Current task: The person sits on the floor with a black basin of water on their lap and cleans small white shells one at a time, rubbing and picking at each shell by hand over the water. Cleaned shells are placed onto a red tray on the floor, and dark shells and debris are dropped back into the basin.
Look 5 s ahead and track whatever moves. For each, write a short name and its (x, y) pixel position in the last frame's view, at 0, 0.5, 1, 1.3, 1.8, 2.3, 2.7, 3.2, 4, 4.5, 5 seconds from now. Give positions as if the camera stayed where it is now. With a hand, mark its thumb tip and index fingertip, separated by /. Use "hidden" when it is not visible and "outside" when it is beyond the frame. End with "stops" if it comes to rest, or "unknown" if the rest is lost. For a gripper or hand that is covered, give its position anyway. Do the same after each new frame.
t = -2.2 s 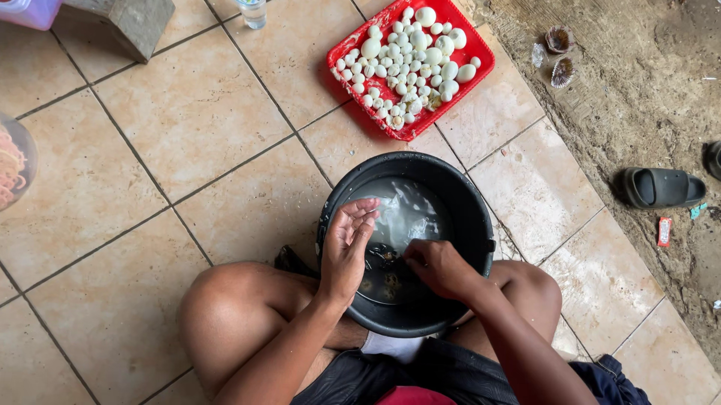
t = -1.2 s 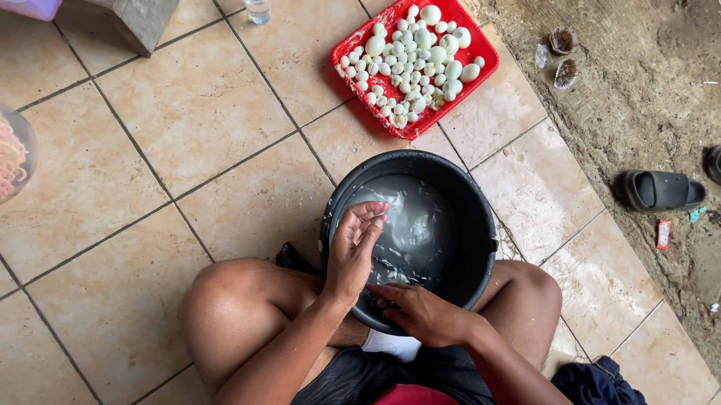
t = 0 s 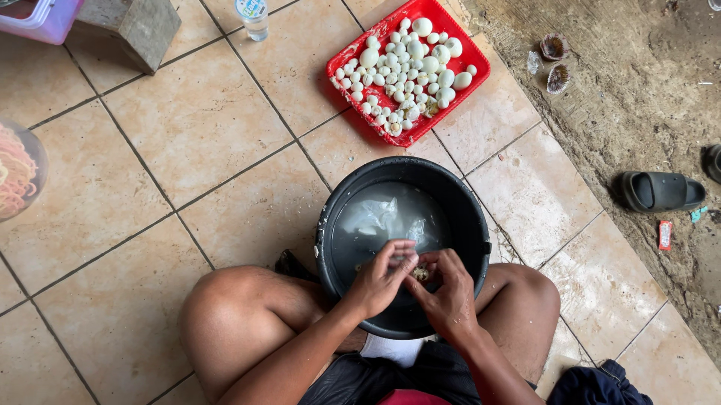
small speckled quail egg: (421, 273) (422, 276) (422, 279) (424, 278) (428, 277) (415, 270) (414, 263) (423, 269) (416, 259) (428, 269) (408, 257)
left hand: (415, 259)/(414, 246) (427, 276)/(420, 274) (433, 286)/(418, 286) (431, 279)/(431, 276) (427, 277)/(427, 267) (424, 279)/(422, 266) (414, 265)/(425, 257) (416, 268)/(429, 258) (417, 265)/(426, 245) (427, 273)/(438, 260) (409, 261)/(418, 247)
right hand: (407, 277)/(420, 261) (414, 286)/(418, 263) (415, 289)/(424, 272) (421, 287)/(419, 263) (414, 285)/(427, 266) (424, 280)/(429, 277) (422, 274)/(428, 266) (434, 268)/(429, 268) (427, 275)/(436, 261) (440, 272)/(440, 273) (458, 266)/(462, 258)

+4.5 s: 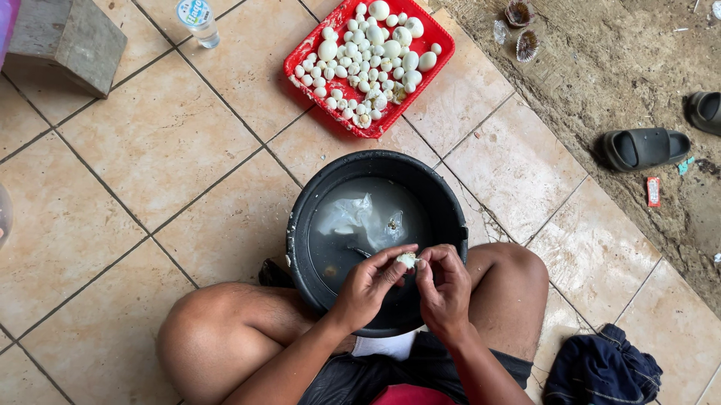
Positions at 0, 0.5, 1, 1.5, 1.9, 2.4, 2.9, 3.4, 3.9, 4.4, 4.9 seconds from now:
small speckled quail egg: (407, 260) (385, 250) (405, 270) (398, 255) (404, 255) (385, 247) (400, 262) (394, 255) (401, 261) (388, 253) (388, 248)
left hand: (404, 265)/(416, 249) (385, 254)/(395, 238) (408, 274)/(412, 259) (393, 262)/(400, 246) (396, 263)/(409, 246) (381, 251)/(389, 242) (401, 266)/(405, 256) (398, 262)/(403, 245) (398, 268)/(406, 252) (388, 264)/(386, 251) (384, 256)/(390, 244)
right hand: (420, 261)/(420, 262) (436, 253)/(440, 244) (423, 259)/(428, 259) (421, 258)/(423, 249) (425, 250)/(419, 246) (413, 259)/(420, 242) (417, 259)/(420, 258) (405, 263)/(408, 253) (425, 247)/(418, 248) (425, 251)/(429, 241) (414, 251)/(414, 246)

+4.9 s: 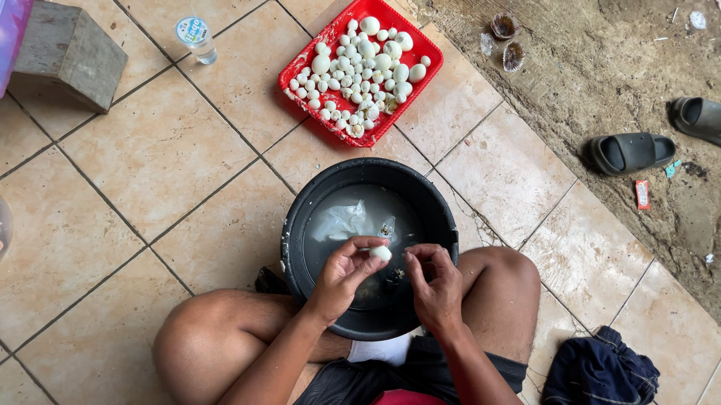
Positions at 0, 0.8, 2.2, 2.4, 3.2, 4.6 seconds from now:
left hand: (377, 261)/(383, 249) (343, 235)/(345, 220) (356, 275)/(357, 267) (348, 253)/(346, 242) (342, 304)/(338, 296) (343, 300)/(333, 289)
right hand: (407, 256)/(408, 251) (371, 276)/(371, 259) (386, 277)/(394, 264) (375, 272)/(380, 264) (360, 295)/(348, 274) (367, 314)/(357, 306)

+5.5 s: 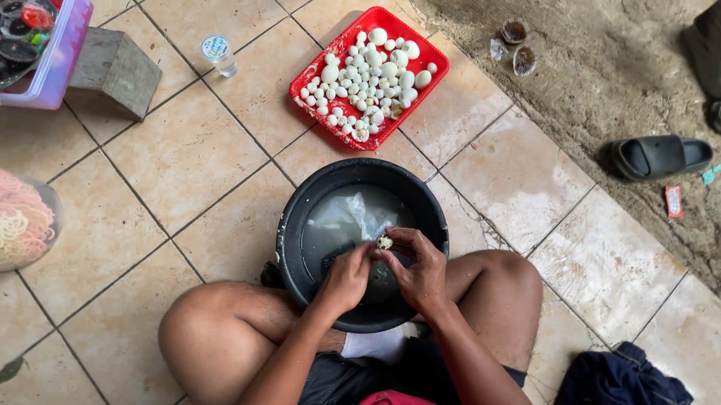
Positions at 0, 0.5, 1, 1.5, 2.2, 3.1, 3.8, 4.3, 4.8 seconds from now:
small speckled quail egg: (384, 242) (383, 250) (371, 248) (369, 255) (373, 259) (368, 260) (369, 260) (361, 257) (369, 262)
left hand: (370, 250)/(378, 244) (384, 249)/(380, 244) (373, 250)/(373, 245) (375, 260)/(372, 248) (377, 265)/(380, 251) (378, 269)/(379, 240) (374, 268)/(376, 240) (359, 257)/(367, 246) (367, 267)/(374, 255)
right hand: (381, 251)/(389, 232) (380, 256)/(389, 243) (378, 259)/(381, 244) (382, 263)/(380, 252) (384, 261)/(388, 258) (381, 259)/(385, 251) (379, 259)/(380, 251) (388, 246)/(390, 244) (383, 259)/(386, 255)

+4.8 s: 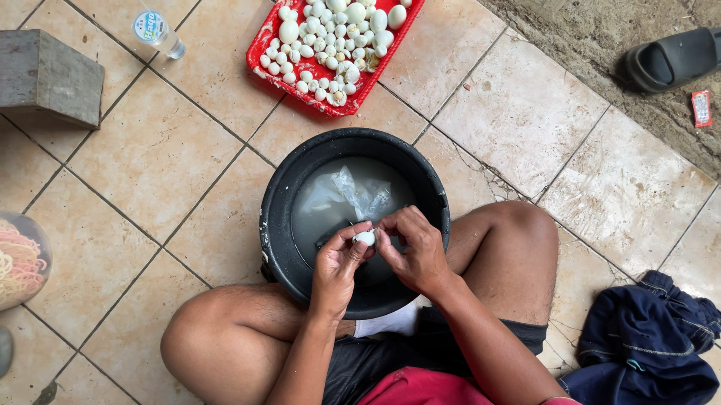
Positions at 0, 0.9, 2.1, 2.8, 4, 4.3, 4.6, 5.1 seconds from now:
small speckled quail egg: (365, 237) (361, 235) (366, 235) (328, 227) (368, 233) (366, 235) (356, 232) (349, 230)
left hand: (363, 242)/(370, 227) (360, 237)/(352, 230) (353, 240)/(362, 225) (323, 228)/(320, 221) (360, 234)/(368, 221) (354, 236)/(362, 223) (374, 231)/(369, 241) (359, 230)/(365, 229)
right hand: (379, 232)/(381, 227) (366, 248)/(370, 227) (392, 219)/(398, 221) (389, 218)/(391, 211) (381, 228)/(386, 224) (394, 210)/(395, 211) (388, 211)/(393, 207) (383, 215)/(386, 210)

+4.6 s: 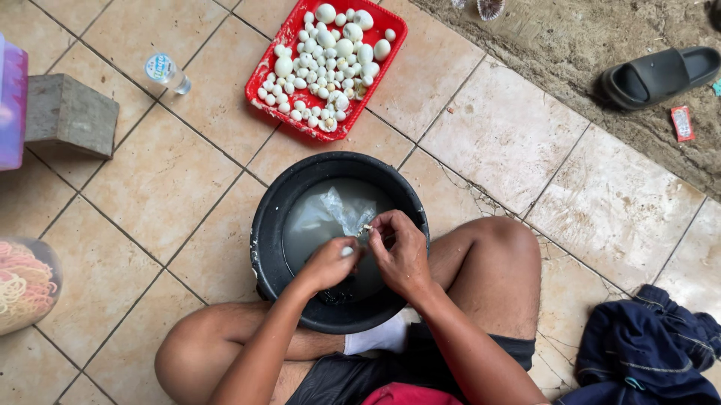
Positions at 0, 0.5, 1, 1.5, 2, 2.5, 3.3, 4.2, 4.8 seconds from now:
small speckled quail egg: (347, 251) (339, 250) (329, 248) (305, 170) hidden hidden hidden hidden hidden
crumpled black plastic bag: (336, 292) (336, 292) (336, 292) (336, 292) hidden hidden hidden hidden (356, 274)
left hand: (363, 250)/(360, 260) (350, 249)/(356, 248) (326, 234)/(337, 230) (289, 172)/(309, 157) (346, 257)/(351, 246) (333, 266)/(325, 255) (329, 256)/(319, 224) (343, 268)/(336, 239) (357, 275)/(339, 243)
right hand: (372, 230)/(377, 226) (368, 234)/(371, 229) (367, 237)/(371, 231) (367, 236)/(370, 232) (359, 254)/(361, 248) (374, 284)/(374, 269) (382, 242)/(386, 242) (363, 264)/(359, 257) (379, 306)/(365, 302)

